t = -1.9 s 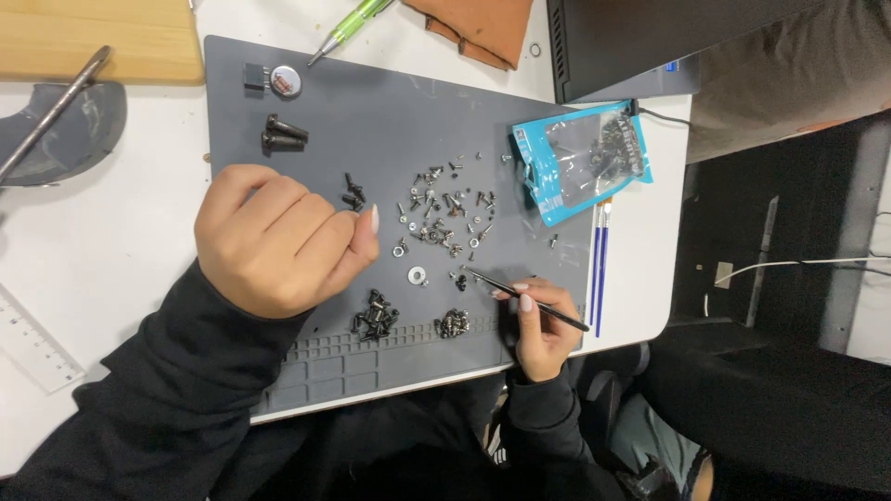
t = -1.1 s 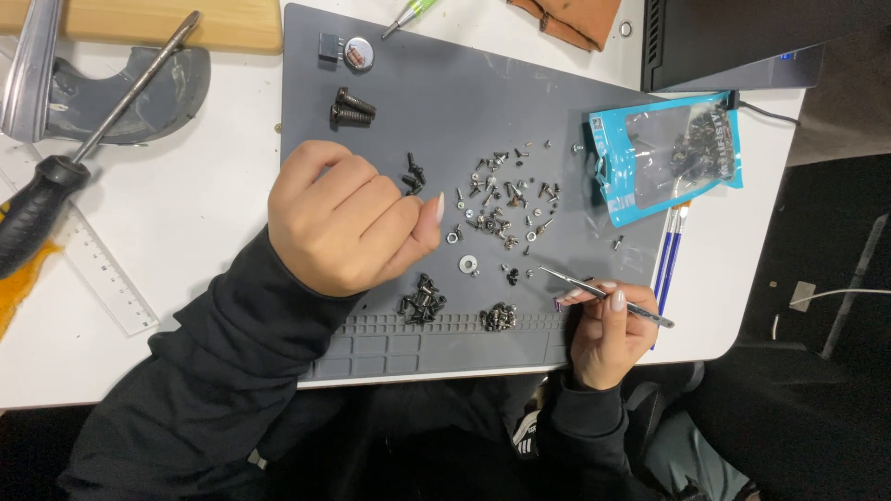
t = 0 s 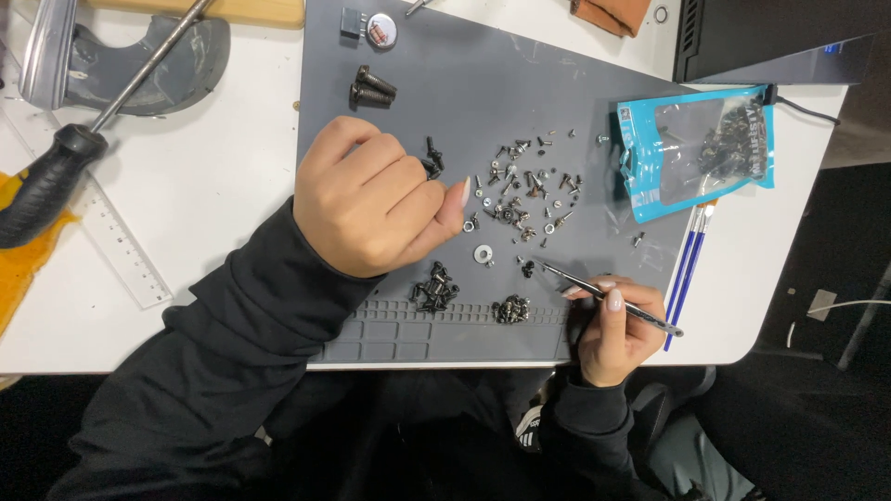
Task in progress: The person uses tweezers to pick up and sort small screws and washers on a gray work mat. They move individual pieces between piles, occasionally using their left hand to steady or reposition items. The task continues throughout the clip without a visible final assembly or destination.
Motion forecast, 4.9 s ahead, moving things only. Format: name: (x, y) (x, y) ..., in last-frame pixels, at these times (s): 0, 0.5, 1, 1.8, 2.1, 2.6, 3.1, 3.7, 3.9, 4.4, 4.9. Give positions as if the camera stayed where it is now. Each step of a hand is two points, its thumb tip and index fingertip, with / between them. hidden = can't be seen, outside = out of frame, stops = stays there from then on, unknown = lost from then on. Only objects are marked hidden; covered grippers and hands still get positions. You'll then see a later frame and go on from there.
black metal tweezers: (613, 299) (592, 302) (605, 304) (581, 292) (580, 291) (580, 287) (577, 285) (589, 290) (591, 295) (611, 321) (634, 323)
left hand: (456, 178)/(404, 213) (451, 176)/(399, 211) (449, 172)/(397, 211) (450, 165)/(396, 208) (446, 169)/(396, 206) (448, 165)/(396, 207) (452, 169)/(398, 209) (447, 166)/(395, 205) (448, 164)/(399, 200) (449, 165)/(410, 186) (437, 157)/(396, 208)
right hand: (612, 295)/(609, 294) (589, 297)/(586, 294) (606, 301)/(602, 299) (579, 289)/(579, 284) (578, 291)/(579, 285) (578, 287)/(578, 281) (574, 284)/(575, 277) (587, 288)/(584, 283) (590, 294)/(586, 287) (611, 319)/(602, 311) (632, 323)/(625, 307)

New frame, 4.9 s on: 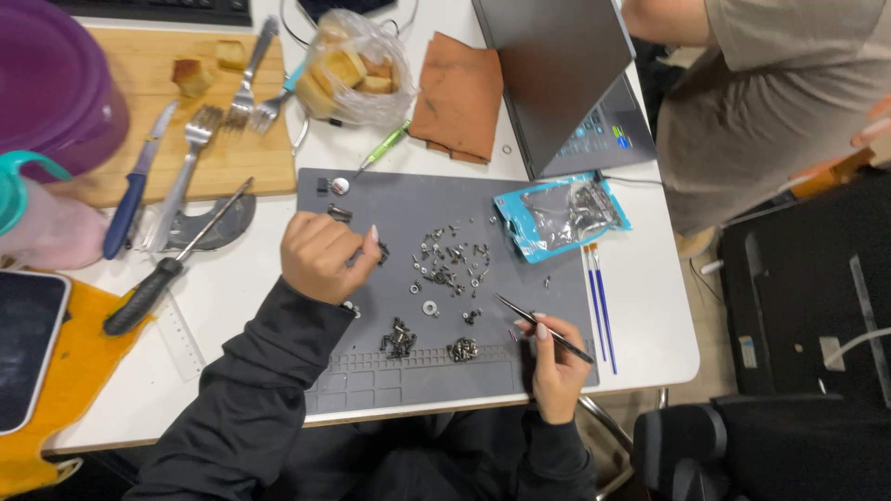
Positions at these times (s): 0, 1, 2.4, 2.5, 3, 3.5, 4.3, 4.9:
black metal tweezers: (546, 328) (561, 249) (544, 292) (540, 295) (559, 270) (533, 253) (516, 261) (502, 268)
right hand: (543, 328)/(537, 319) (559, 254)/(557, 243) (537, 298)/(537, 298) (531, 300)/(530, 300) (542, 277)/(546, 274) (521, 252)/(520, 249) (506, 263)/(503, 262) (491, 271)/(487, 269)

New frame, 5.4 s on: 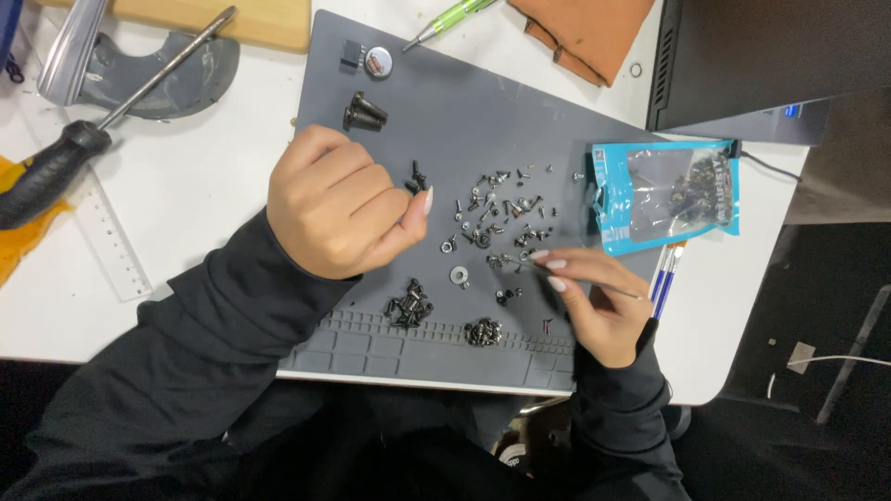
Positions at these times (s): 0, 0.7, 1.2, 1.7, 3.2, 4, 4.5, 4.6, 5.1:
black metal tweezers: (574, 276) (583, 270) (578, 283) (578, 283) (573, 346) (565, 361) (591, 345) (570, 325) (542, 294)
small silver screw: hidden hidden (500, 259) (502, 260) (502, 315) (493, 334) hidden hidden hidden
right hand: (552, 275)/(549, 269) (574, 267)/(572, 264) (564, 280)/(565, 278) (565, 277)/(566, 277) (578, 345)/(582, 342) (563, 357)/(567, 356) (593, 345)/(599, 337) (567, 326)/(577, 317) (539, 294)/(547, 287)

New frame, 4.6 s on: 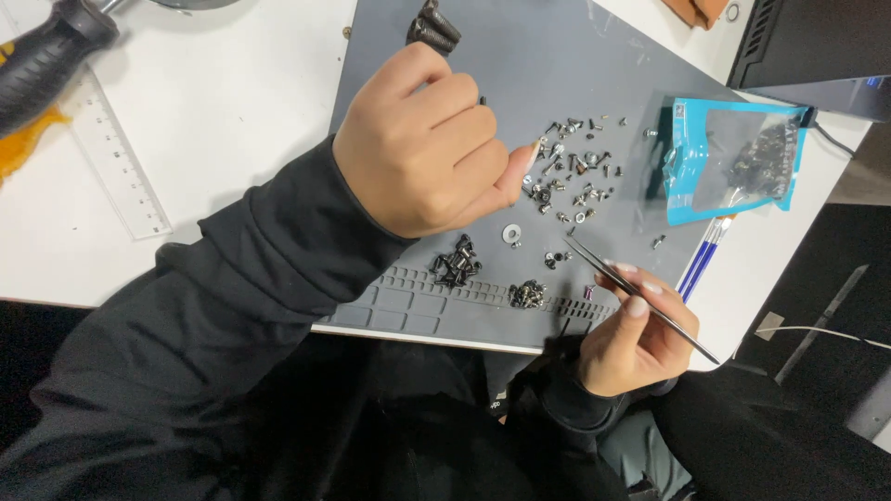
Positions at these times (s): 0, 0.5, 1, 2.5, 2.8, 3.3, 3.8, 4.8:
black metal tweezers: (642, 299) (616, 265) (613, 281) (609, 265) (634, 280) (624, 274) (661, 321) (607, 353)
small silver screw: hidden (536, 201) (524, 226) (529, 208) stops
small silver screw: hidden hidden hidden (548, 210) (548, 210) (544, 211) (569, 272) (520, 306)
left hand: (532, 138)/(454, 173) (526, 142)/(457, 172) (526, 141)/(455, 172) (526, 133)/(454, 171) (525, 131)/(453, 170) (527, 131)/(451, 167) (536, 125)/(461, 153) (530, 126)/(465, 158)
right hand: (641, 300)/(649, 291) (615, 264)/(621, 257) (610, 276)/(615, 273) (618, 262)/(616, 265) (646, 270)/(639, 273) (628, 260)/(623, 267) (685, 314)/(662, 323) (622, 337)/(610, 354)

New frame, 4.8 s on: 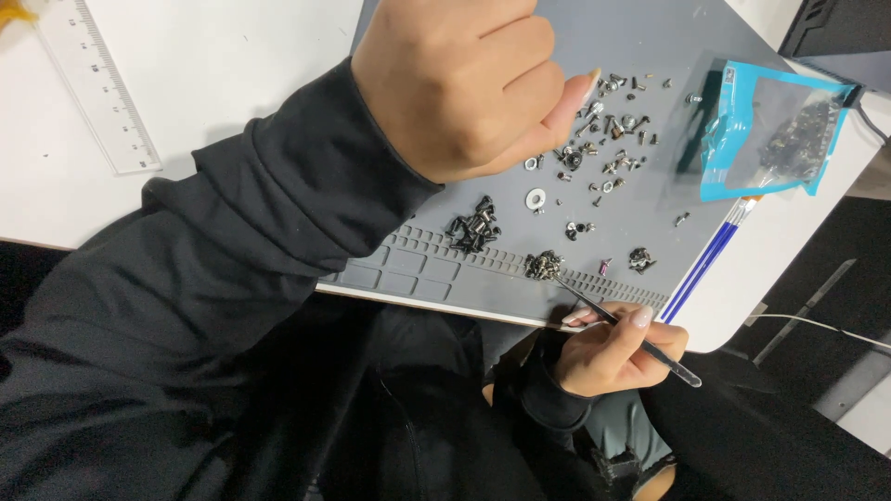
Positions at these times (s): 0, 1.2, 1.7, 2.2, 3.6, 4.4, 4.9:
black metal tweezers: (626, 330) (644, 235) (649, 213) (673, 229) (641, 320) (634, 296) (638, 295)
left hand: (585, 69)/(507, 103) (579, 82)/(500, 106) (579, 89)/(498, 117) (582, 79)/(502, 107) (582, 69)/(494, 108) stops
right hand: (645, 314)/(628, 331) (648, 235)/(649, 230) (654, 214)/(653, 210) (688, 228)/(680, 228) (655, 316)/(644, 318) (648, 290)/(637, 295) (656, 292)/(645, 296)

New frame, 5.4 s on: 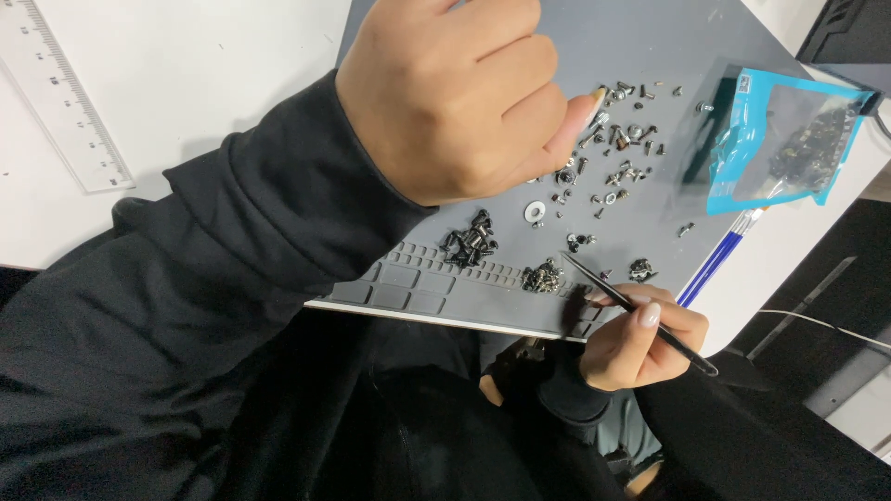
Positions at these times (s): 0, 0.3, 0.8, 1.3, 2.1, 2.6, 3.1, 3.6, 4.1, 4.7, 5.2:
black metal tweezers: (640, 313) (638, 318) (680, 299) (704, 253) (690, 263) (687, 267) (681, 269) (693, 279) (638, 292) (686, 283) (689, 259)
small silver screw: hidden hidden hidden hidden (662, 96) (652, 98) (647, 99) (647, 148) (578, 270) hidden hidden
left hand: (598, 88)/(501, 124) (597, 91)/(494, 124) (595, 92)/(493, 129) (592, 123)/(497, 155) (616, 138)/(542, 123) (617, 131)/(544, 119) (614, 123)/(536, 120) (620, 121)/(532, 127) (615, 107)/(514, 133) (607, 111)/(508, 141) (606, 109)/(515, 137)
right hand: (650, 306)/(640, 309) (647, 310)/(638, 315) (689, 289)/(680, 294) (711, 254)/(709, 252) (702, 267)/(693, 261) (702, 270)/(692, 266) (694, 271)/(684, 267) (708, 280)/(701, 278) (635, 286)/(623, 287) (701, 274)/(681, 277) (706, 259)/(687, 255)

